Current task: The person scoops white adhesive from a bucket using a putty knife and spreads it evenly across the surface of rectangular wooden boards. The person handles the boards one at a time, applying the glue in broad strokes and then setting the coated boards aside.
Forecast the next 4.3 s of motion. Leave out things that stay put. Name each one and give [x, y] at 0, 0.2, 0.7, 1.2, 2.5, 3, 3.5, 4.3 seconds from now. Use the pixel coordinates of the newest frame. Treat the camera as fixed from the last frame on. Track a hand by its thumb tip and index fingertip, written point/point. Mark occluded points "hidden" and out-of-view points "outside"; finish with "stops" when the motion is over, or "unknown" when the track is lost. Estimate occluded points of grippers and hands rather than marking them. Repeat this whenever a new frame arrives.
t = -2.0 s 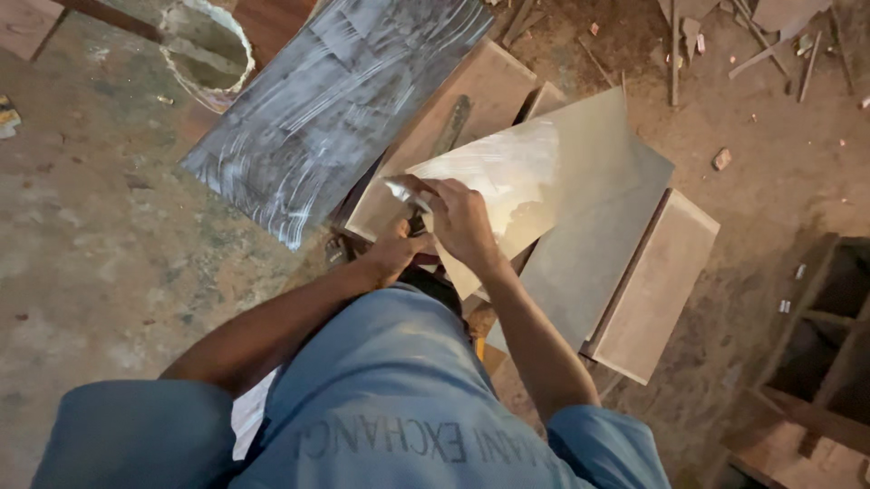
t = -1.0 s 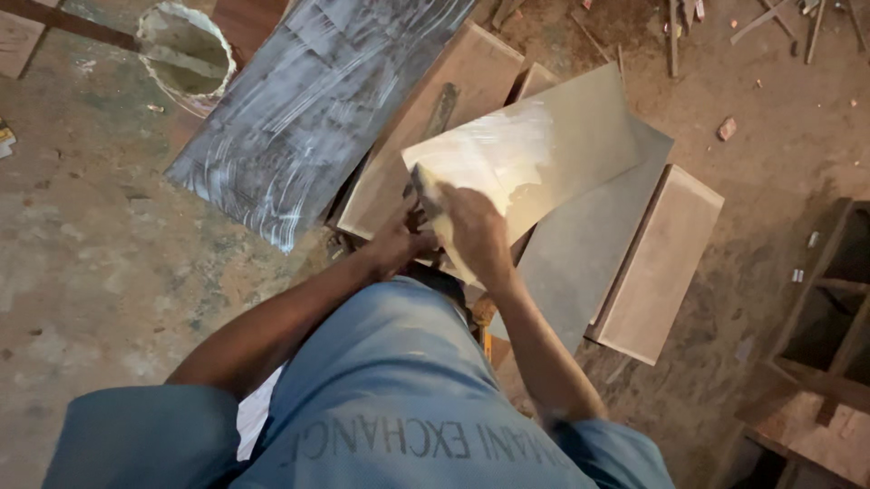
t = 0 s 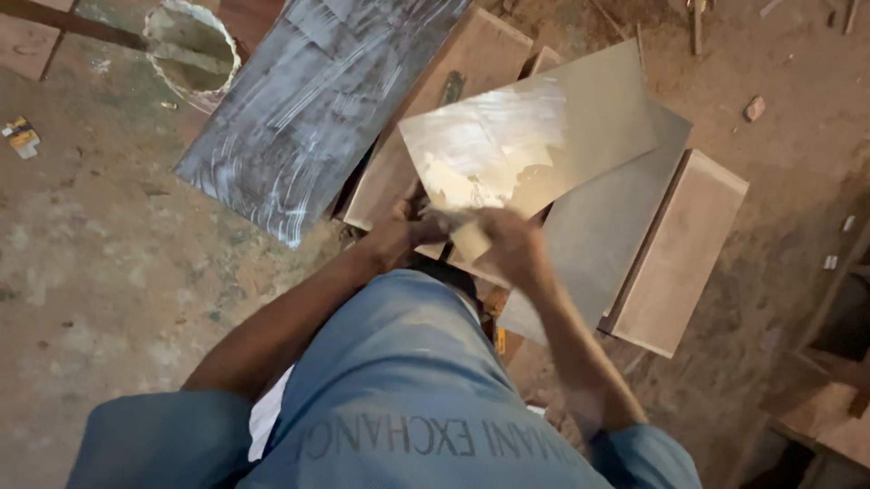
olive-gray laminate sheet: [527, 141] [528, 143] [529, 135] [533, 139] [526, 146] [513, 147] [515, 149] [507, 156]
flat brown glue spreader: [455, 223] [517, 150] [475, 173] [466, 178] [441, 232] [468, 226] [462, 225] [459, 248]
left hand: [443, 229]/[439, 173] [445, 223]/[436, 175] [448, 231]/[440, 180] [444, 243]/[444, 180] [415, 190]/[426, 177] [417, 195]/[413, 170] [412, 202]/[410, 180] [400, 203]/[401, 179]
right hand: [472, 237]/[472, 197] [529, 158]/[524, 146] [481, 170]/[470, 157] [492, 185]/[477, 170] [463, 249]/[451, 228] [490, 240]/[480, 226] [473, 230]/[468, 213] [485, 256]/[472, 241]

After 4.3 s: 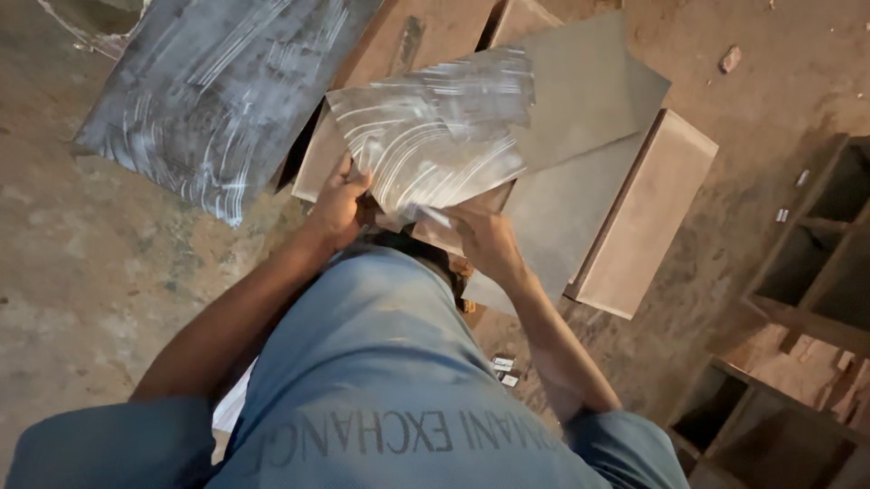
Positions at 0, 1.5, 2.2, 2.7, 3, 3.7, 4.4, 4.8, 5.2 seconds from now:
flat brown glue spreader: [435, 217] [519, 124] [493, 165] [425, 206] [400, 239] [433, 230] [561, 104] [446, 206] [434, 200]
left hand: [370, 167]/[370, 140] [372, 167]/[362, 137] [372, 158]/[367, 126] [378, 161]/[373, 135] [357, 143]/[384, 139] [368, 148]/[389, 147] [371, 160]/[374, 139] stops
right hand: [463, 225]/[449, 209] [530, 135]/[521, 111] [511, 166]/[500, 151] [439, 208]/[422, 191] [436, 257]/[408, 236] [439, 230]/[429, 208] [552, 131]/[555, 114] [469, 196]/[455, 182] [438, 216]/[441, 194]

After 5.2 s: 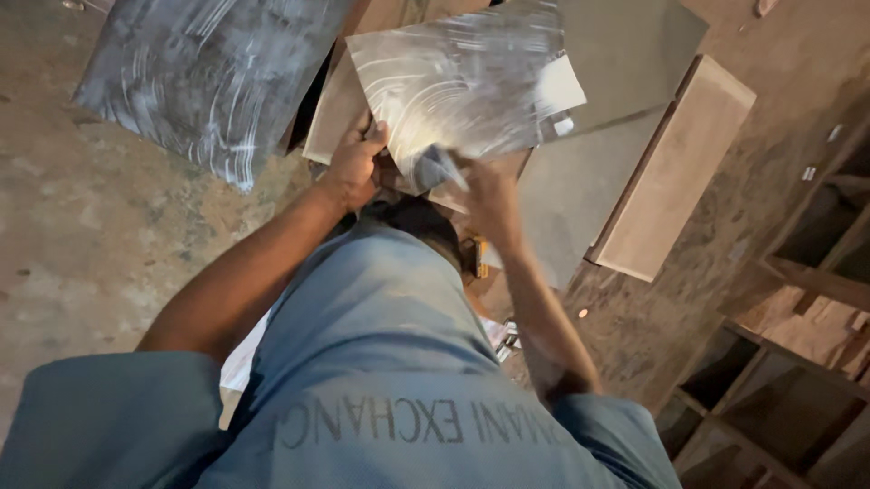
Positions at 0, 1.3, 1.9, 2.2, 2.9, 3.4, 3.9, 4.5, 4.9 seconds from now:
olive-gray laminate sheet: [508, 71] [535, 76] [558, 66] [546, 67] [533, 80] [527, 75] [526, 77] [523, 88] [537, 104]
flat brown glue spreader: [451, 167] [518, 117] [546, 167] [516, 191] [520, 114] [563, 125] [533, 113] [499, 87] [488, 44]
left hand: [387, 122]/[393, 101] [387, 114]/[387, 87] [399, 101]/[401, 71] [401, 109]/[403, 76] [404, 115]/[413, 101] [388, 114]/[394, 93] [390, 128]/[395, 98] [395, 136]/[388, 92] [419, 153]/[424, 122]
right hand: [455, 185]/[459, 161] [521, 134]/[519, 118] [543, 187]/[548, 174] [515, 208]/[516, 192] [513, 122]/[505, 113] [566, 138]/[564, 128] [543, 131]/[536, 103] [516, 98]/[512, 91] [509, 72]/[494, 43]

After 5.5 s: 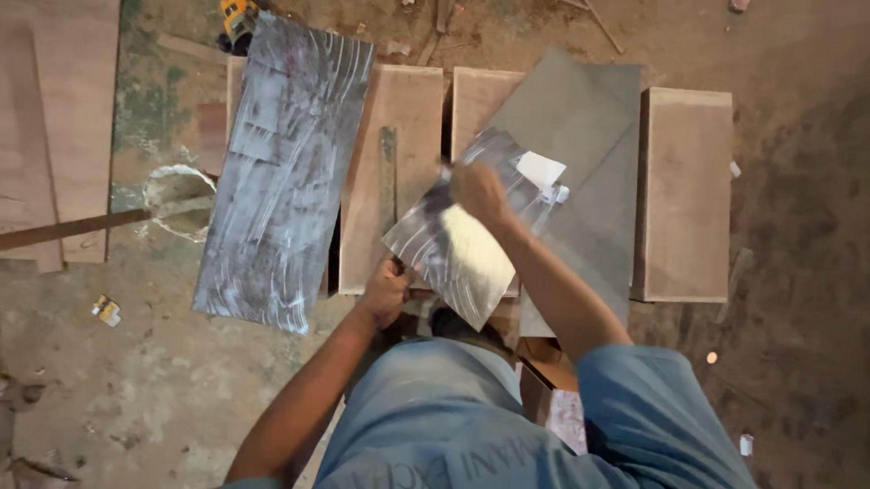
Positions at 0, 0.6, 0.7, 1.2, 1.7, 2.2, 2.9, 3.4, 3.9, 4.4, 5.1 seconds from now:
olive-gray laminate sheet: [508, 185] [516, 185] [518, 183] [510, 186] [498, 181] [510, 176] [500, 171] [506, 172] [497, 171] [496, 169] [490, 172]
flat brown glue spreader: [451, 177] [441, 187] [418, 205] [391, 232] [501, 148] [376, 231] [405, 207] [358, 229] [384, 217] [410, 227] [436, 287]
left hand: [420, 269]/[424, 253] [414, 266]/[415, 246] [412, 266]/[409, 247] [420, 267]/[417, 251] [420, 257]/[412, 228] [421, 258]/[420, 240] [421, 261]/[418, 233] [433, 258]/[423, 241] [431, 256]/[425, 229] [431, 260]/[422, 222] [406, 239]/[412, 223]
right hand: [456, 181]/[456, 180] [454, 192]/[445, 185] [431, 216]/[418, 198] [412, 248]/[399, 238] [495, 159]/[489, 148] [393, 229]/[385, 220] [418, 212]/[397, 196] [388, 249]/[360, 228] [401, 222]/[381, 210] [428, 225]/[411, 218] [453, 300]/[441, 278]

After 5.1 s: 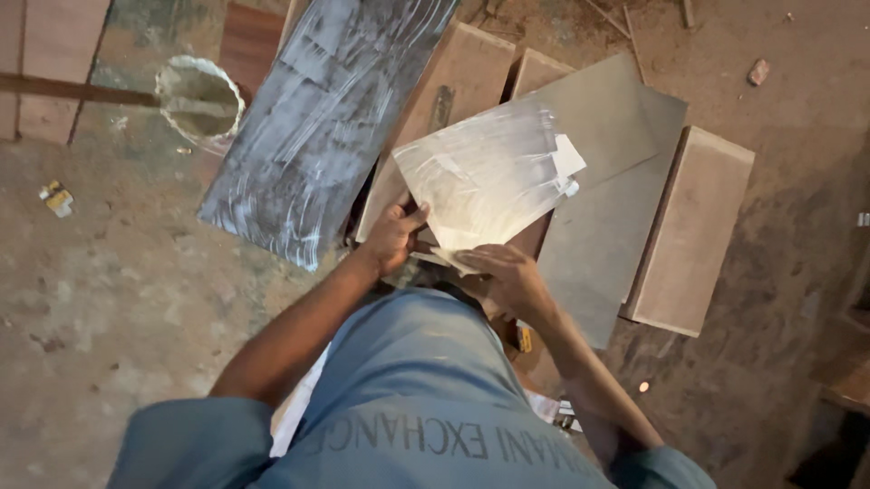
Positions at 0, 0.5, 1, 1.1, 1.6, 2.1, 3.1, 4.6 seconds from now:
olive-gray laminate sheet: [527, 158] [526, 148] [523, 147] [525, 146] [530, 141] [527, 149] [584, 146] [515, 155]
flat brown glue spreader: [454, 259] [459, 232] [463, 261] [488, 264] [459, 235] [558, 171] [657, 262] [476, 208]
left hand: [428, 205]/[435, 191] [418, 196]/[429, 194] [424, 200]/[431, 190] [422, 198]/[428, 182] [423, 197]/[431, 186] [423, 205]/[424, 185] [450, 185]/[468, 174] [423, 230]/[429, 229]
right hand: [468, 276]/[462, 251] [472, 236]/[458, 222] [482, 272]/[474, 255] [501, 264]/[493, 254] [474, 244]/[467, 229] [568, 190]/[562, 170] [667, 274]/[669, 256] [504, 222]/[480, 207]

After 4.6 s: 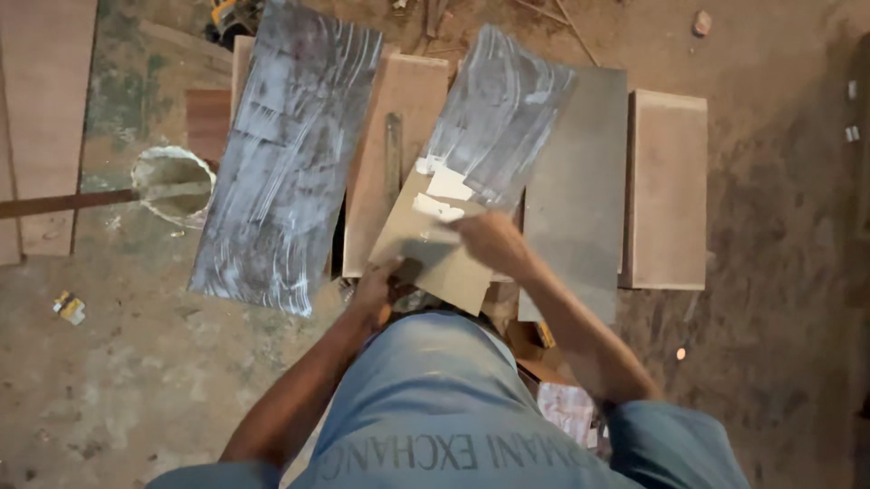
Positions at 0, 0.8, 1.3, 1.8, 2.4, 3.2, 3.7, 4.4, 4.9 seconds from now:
olive-gray laminate sheet: [470, 171] [476, 177] [468, 184] [466, 172] [470, 160] [455, 150] [446, 139] [460, 144] [458, 140]
flat brown glue spreader: [446, 228] [467, 161] [464, 146] [395, 210] [437, 155] [370, 222] [358, 214] [422, 156] [475, 129]
left hand: [401, 261]/[408, 258] [437, 284]/[433, 266] [429, 280]/[429, 274] [427, 269]/[428, 259] [421, 258]/[412, 235] [415, 248]/[414, 231] [408, 236]/[403, 213] [410, 246]/[404, 215] [411, 241]/[400, 221]
right hand: [475, 235]/[450, 227] [473, 164]/[458, 154] [470, 142]/[463, 130] [412, 203]/[406, 201] [449, 158]/[438, 146] [386, 240]/[364, 220] [380, 217]/[362, 208] [439, 159]/[424, 147] [492, 139]/[478, 122]

